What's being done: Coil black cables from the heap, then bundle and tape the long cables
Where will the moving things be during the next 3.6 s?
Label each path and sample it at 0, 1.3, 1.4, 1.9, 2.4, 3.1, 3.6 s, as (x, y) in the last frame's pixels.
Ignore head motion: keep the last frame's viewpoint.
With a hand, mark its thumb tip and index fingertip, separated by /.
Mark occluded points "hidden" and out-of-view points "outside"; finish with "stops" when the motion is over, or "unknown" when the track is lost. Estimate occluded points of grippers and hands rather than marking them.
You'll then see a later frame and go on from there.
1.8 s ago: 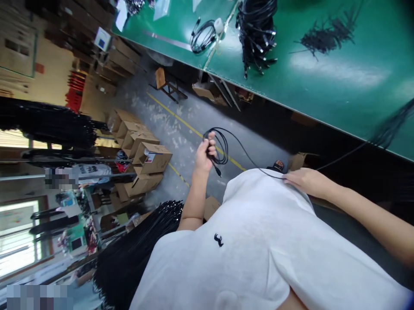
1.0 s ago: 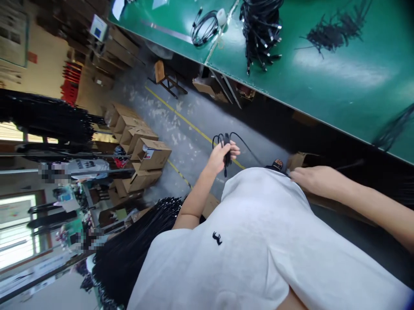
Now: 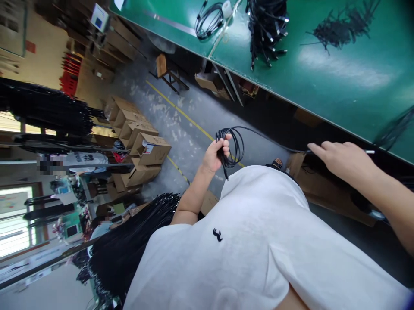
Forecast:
black cable with plugs: (230, 147) (261, 136) (255, 135) (263, 147) (257, 138) (260, 144) (254, 146)
left hand: (224, 137)/(228, 135) (259, 147)/(258, 146) (256, 140)/(256, 143) (258, 152)/(255, 158) (246, 135)/(250, 139) (241, 136)/(252, 145) (245, 140)/(249, 144)
right hand: (323, 153)/(310, 146) (261, 138)/(264, 143) (257, 138)/(262, 145) (267, 134)/(260, 127) (259, 132)/(263, 130) (264, 130)/(262, 127) (257, 135)/(249, 128)

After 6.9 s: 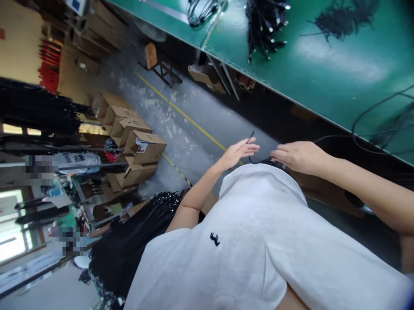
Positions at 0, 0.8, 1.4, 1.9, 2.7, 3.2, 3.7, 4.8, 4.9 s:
black cable with plugs: (262, 161) (261, 154) (246, 144) (249, 155) (257, 157) (255, 162) (234, 142) (242, 148) (251, 151)
left hand: (248, 141)/(253, 138) (255, 144)/(258, 151) (236, 141)/(245, 140) (241, 145)/(250, 146) (260, 155)/(262, 163) (263, 154)/(265, 163) (235, 134)/(237, 140) (251, 151)/(249, 154) (257, 159)/(255, 163)

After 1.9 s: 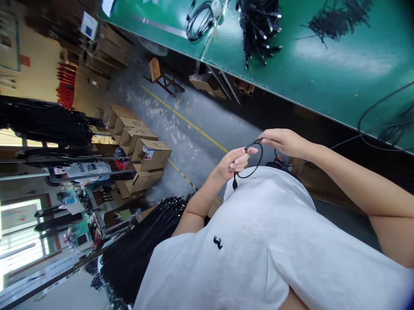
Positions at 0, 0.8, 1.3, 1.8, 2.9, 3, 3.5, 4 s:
black cable with plugs: (251, 158) (259, 159) (257, 164) (235, 146) (244, 151) (252, 154) (248, 158) (216, 145)
left hand: (242, 148)/(251, 149) (261, 157)/(264, 165) (264, 156)/(267, 164) (236, 138)/(238, 144) (252, 153)/(250, 157) (259, 161)/(257, 165) (242, 152)/(241, 163) (202, 139)/(206, 133)
right hand: (264, 139)/(260, 142) (272, 153)/(273, 155) (269, 154)/(268, 157) (281, 170)/(278, 169) (265, 174)/(270, 177) (267, 167)/(271, 171) (285, 140)/(288, 146) (282, 165)/(276, 161)

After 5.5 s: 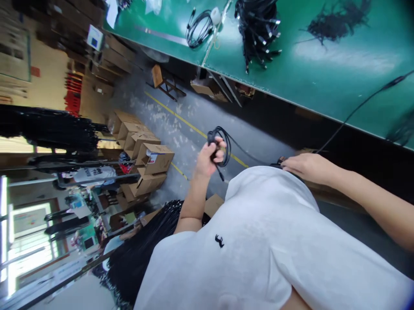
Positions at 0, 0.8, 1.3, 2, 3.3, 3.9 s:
black cable with plugs: (220, 146) (258, 168) (226, 154) (251, 175) (236, 168) (242, 151)
left hand: (214, 141)/(217, 141) (254, 177)/(257, 180) (220, 147)/(221, 152) (255, 184)/(259, 185) (231, 176)/(236, 178) (240, 148)/(238, 157)

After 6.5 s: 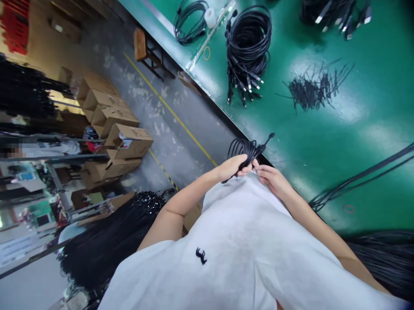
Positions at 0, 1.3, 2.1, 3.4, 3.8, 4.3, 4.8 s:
black cable with plugs: (245, 153) (214, 181) (222, 171) (246, 139) (244, 146) (243, 165) (246, 153)
left hand: (251, 152)/(251, 167) (227, 172)/(226, 173) (226, 157)/(231, 150) (247, 159)/(252, 149) (256, 152)/(251, 141) (246, 151)/(246, 149) (241, 141)/(245, 146)
right hand: (259, 169)/(258, 171) (224, 174)/(224, 173) (231, 155)/(235, 153) (252, 145)/(254, 145) (250, 141)/(252, 140) (247, 149)/(247, 148) (246, 143)/(245, 150)

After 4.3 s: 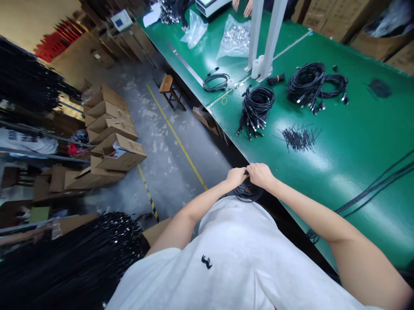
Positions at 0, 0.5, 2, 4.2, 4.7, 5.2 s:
black cable with plugs: (248, 187) (253, 174) (265, 95) (260, 94) (260, 94) hidden
black cable with plugs: hidden hidden hidden (317, 198) (219, 186) (216, 214)
left hand: (249, 176)/(248, 175) (248, 165)/(251, 169) (252, 91)/(253, 92) (218, 200)/(218, 205) (173, 180)/(182, 182) (214, 218)/(218, 225)
right hand: (251, 173)/(250, 173) (253, 167)/(250, 173) (277, 85)/(275, 90) unknown

